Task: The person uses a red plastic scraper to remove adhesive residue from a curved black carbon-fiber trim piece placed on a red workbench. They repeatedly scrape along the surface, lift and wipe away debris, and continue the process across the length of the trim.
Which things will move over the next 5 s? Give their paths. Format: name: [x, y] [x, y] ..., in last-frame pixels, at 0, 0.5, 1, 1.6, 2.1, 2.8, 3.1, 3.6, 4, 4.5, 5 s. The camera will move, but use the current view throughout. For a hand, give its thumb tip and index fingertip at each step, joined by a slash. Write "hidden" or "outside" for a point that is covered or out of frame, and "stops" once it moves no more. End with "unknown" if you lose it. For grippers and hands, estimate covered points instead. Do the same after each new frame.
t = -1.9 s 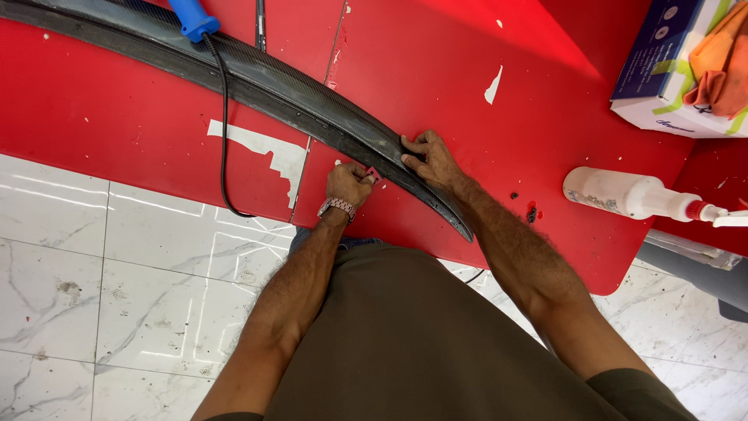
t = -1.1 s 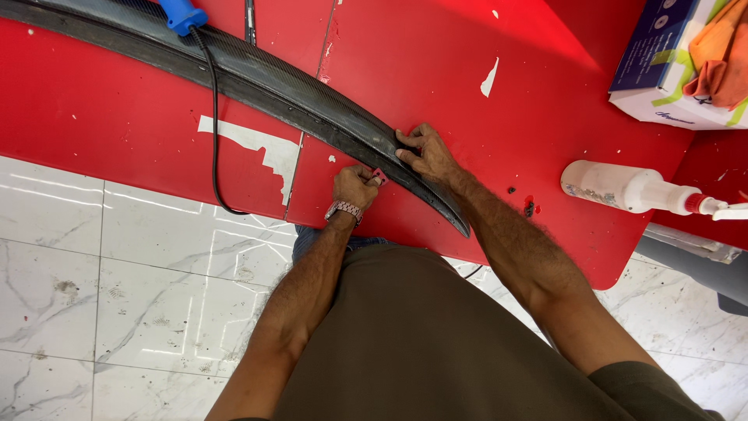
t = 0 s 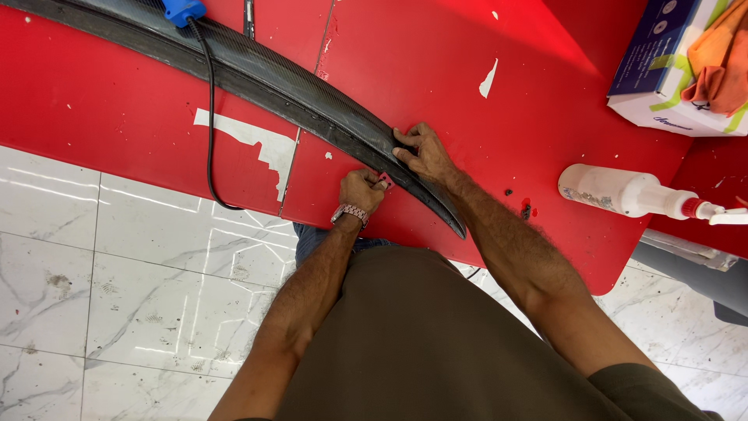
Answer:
red plastic scraper with black handle: [385, 180] [389, 184] [393, 183] [395, 185] [397, 187] [398, 193] [399, 195] [349, 169] [320, 135] [325, 127] [329, 127]
left hand: [384, 184]/[379, 182] [390, 187]/[385, 185] [392, 187]/[387, 185] [394, 189]/[390, 187] [397, 191]/[393, 189] [402, 192]/[398, 191] [405, 195]/[402, 194] [350, 171]/[342, 167] [319, 138]/[318, 129] [321, 128]/[322, 122] [325, 130]/[323, 124]
right hand: [397, 148]/[392, 129] [397, 148]/[391, 129] [396, 147]/[391, 129] [396, 148]/[391, 128] [399, 148]/[395, 127] [395, 161]/[394, 129] [397, 161]/[396, 130] [397, 161]/[402, 132] [423, 167]/[426, 152] [437, 191]/[442, 165] [439, 189]/[440, 164]

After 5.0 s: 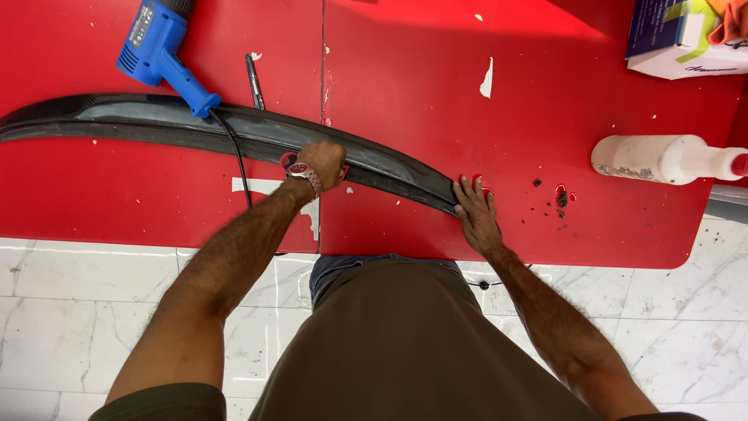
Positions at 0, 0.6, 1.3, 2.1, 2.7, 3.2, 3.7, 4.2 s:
red plastic scraper with black handle: [342, 171] [347, 173] [353, 176] [361, 180] [366, 181] [371, 184] [378, 186] [386, 187]
left hand: [340, 174]/[336, 169] [346, 176]/[342, 174] [353, 178]/[349, 176] [361, 180]/[358, 177] [364, 182]/[362, 179] [369, 186]/[369, 182] [375, 189]/[375, 183] [383, 191]/[382, 186]

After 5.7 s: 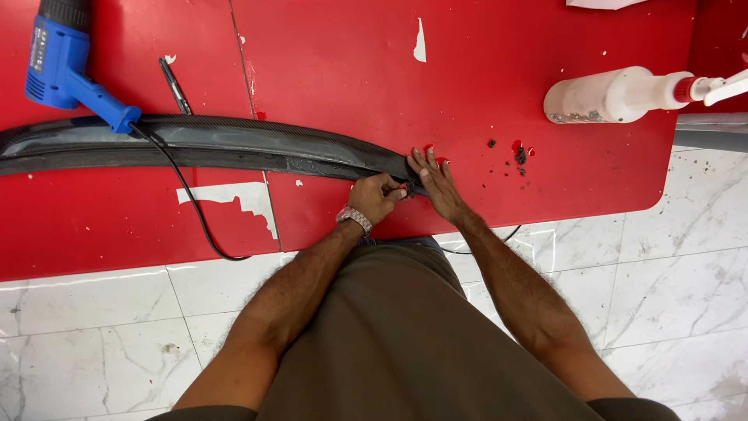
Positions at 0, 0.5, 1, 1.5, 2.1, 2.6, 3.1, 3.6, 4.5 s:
red plastic scraper with black handle: [402, 189] [396, 194] [398, 215] [389, 229] [328, 212] [278, 216] [283, 214] [282, 169] [284, 163]
dark lump of adhesive residue: [411, 187] [408, 187] [411, 201] [418, 202] [509, 173] [518, 156] stops
left hand: [400, 192]/[396, 186] [405, 199]/[398, 188] [400, 217]/[394, 206] [392, 232]/[389, 222] [331, 211]/[327, 206] [274, 204]/[275, 204] [289, 210]/[288, 204] [276, 174]/[276, 167] [276, 168]/[278, 164]
right hand: [422, 168]/[406, 155] [406, 207]/[415, 166] [413, 202]/[411, 196] [422, 207]/[415, 203] [510, 174]/[517, 174] [532, 172]/[529, 164] [512, 166]/[509, 160] [404, 181]/[407, 157] [406, 180]/[408, 157]

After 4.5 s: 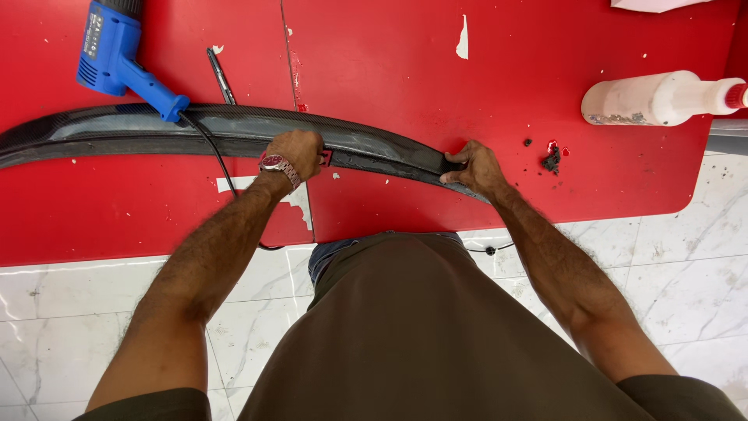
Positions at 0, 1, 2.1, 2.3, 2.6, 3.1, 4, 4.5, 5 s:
red plastic scraper with black handle: [325, 157] [332, 158] [328, 163] [332, 165] [336, 170] [332, 170] stops
curved black carbon-fiber trim piece: [240, 131] [235, 130] [235, 128] [234, 130] [236, 131] [228, 133] [224, 124] [223, 128] [221, 132]
left hand: [317, 161]/[319, 157] [327, 159]/[329, 157] [324, 167]/[322, 164] [330, 170]/[325, 170] [337, 173]/[329, 174] [330, 172]/[327, 174] stops
right hand: [442, 177]/[445, 154] [442, 175]/[444, 152] [442, 175]/[443, 154] [443, 176]/[444, 154] [442, 177]/[446, 152] [330, 186]/[331, 118] [335, 171]/[324, 120] [332, 167]/[326, 122] [332, 182]/[324, 122]

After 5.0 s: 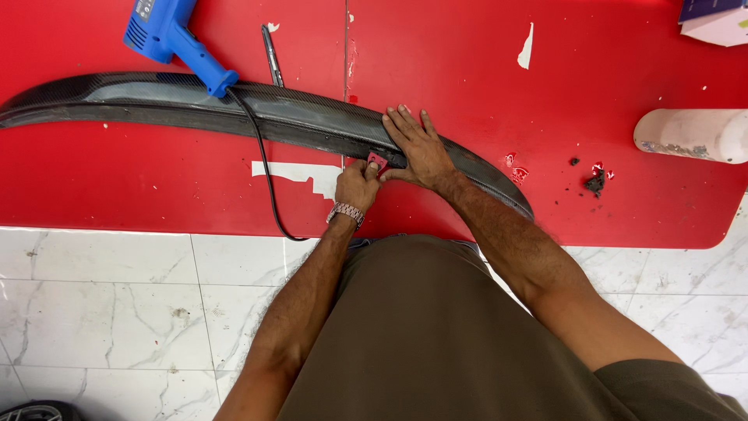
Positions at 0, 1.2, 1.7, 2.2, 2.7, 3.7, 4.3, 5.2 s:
red plastic scraper with black handle: [375, 163] [374, 171] [366, 189] [354, 197] [390, 197] [446, 248] [453, 232] [412, 206]
curved black carbon-fiber trim piece: [277, 116] [285, 122] [273, 116] [264, 119] [278, 120] [278, 120] [278, 120] [289, 126]
left hand: [373, 165]/[373, 173] [383, 169]/[377, 170] [369, 189]/[365, 184] [358, 201]/[355, 192] [391, 210]/[390, 192] [443, 257]/[448, 240] [451, 240]/[450, 238] [415, 215]/[415, 210]
right hand: [378, 180]/[380, 117] [380, 155]/[372, 145] [384, 150]/[369, 141] [382, 157]/[383, 149] [413, 173]/[412, 160] [460, 254]/[458, 247] [457, 224]/[457, 225] [453, 198]/[437, 165]

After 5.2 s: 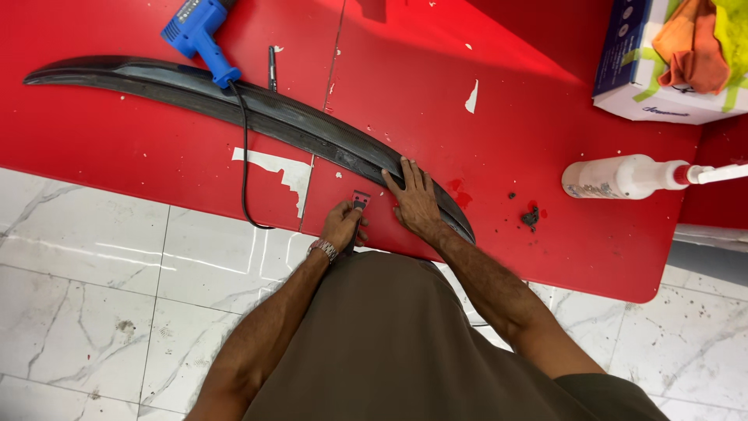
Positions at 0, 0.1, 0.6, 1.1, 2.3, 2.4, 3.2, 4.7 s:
red plastic scraper with black handle: [359, 203] [353, 208] [343, 199] [362, 176] [331, 156] [329, 153] [337, 153] [342, 156]
curved black carbon-fiber trim piece: [267, 115] [269, 116] [267, 113] [272, 112] [274, 109] [276, 107] [277, 107] [283, 109]
left hand: [359, 210]/[362, 210] [354, 214]/[356, 215] [344, 206]/[347, 207] [357, 185]/[359, 178] [322, 162]/[333, 154] [320, 158]/[332, 151] [326, 158]/[335, 153] [332, 159]/[344, 155]
right hand: [397, 205]/[384, 170] [398, 203]/[383, 168] [407, 204]/[381, 173] [403, 197]/[402, 165] [432, 192]/[453, 182] [434, 192]/[452, 185] [433, 186]/[446, 179] [433, 185]/[446, 177]

